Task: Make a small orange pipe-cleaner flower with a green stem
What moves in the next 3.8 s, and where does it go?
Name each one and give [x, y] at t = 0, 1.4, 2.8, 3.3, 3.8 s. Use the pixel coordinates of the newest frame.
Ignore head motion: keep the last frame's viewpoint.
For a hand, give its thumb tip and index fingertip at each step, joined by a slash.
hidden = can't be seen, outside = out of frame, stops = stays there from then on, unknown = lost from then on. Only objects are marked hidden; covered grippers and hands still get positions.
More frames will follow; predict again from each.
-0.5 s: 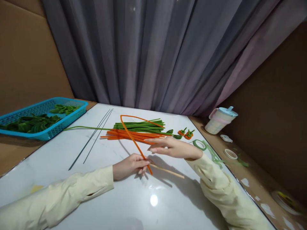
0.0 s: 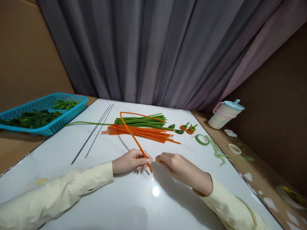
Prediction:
bent orange pipe cleaner: [123, 120] [125, 113] [130, 105] [127, 107] [130, 106]
left hand: [153, 160]/[153, 164] [150, 152]/[148, 160] [149, 157]/[145, 164] [151, 159]/[146, 163] [150, 161]/[148, 166]
right hand: [159, 163]/[157, 165] [153, 164]/[148, 164] [153, 162]/[155, 164] [155, 164]/[154, 164] [154, 164]/[157, 170]

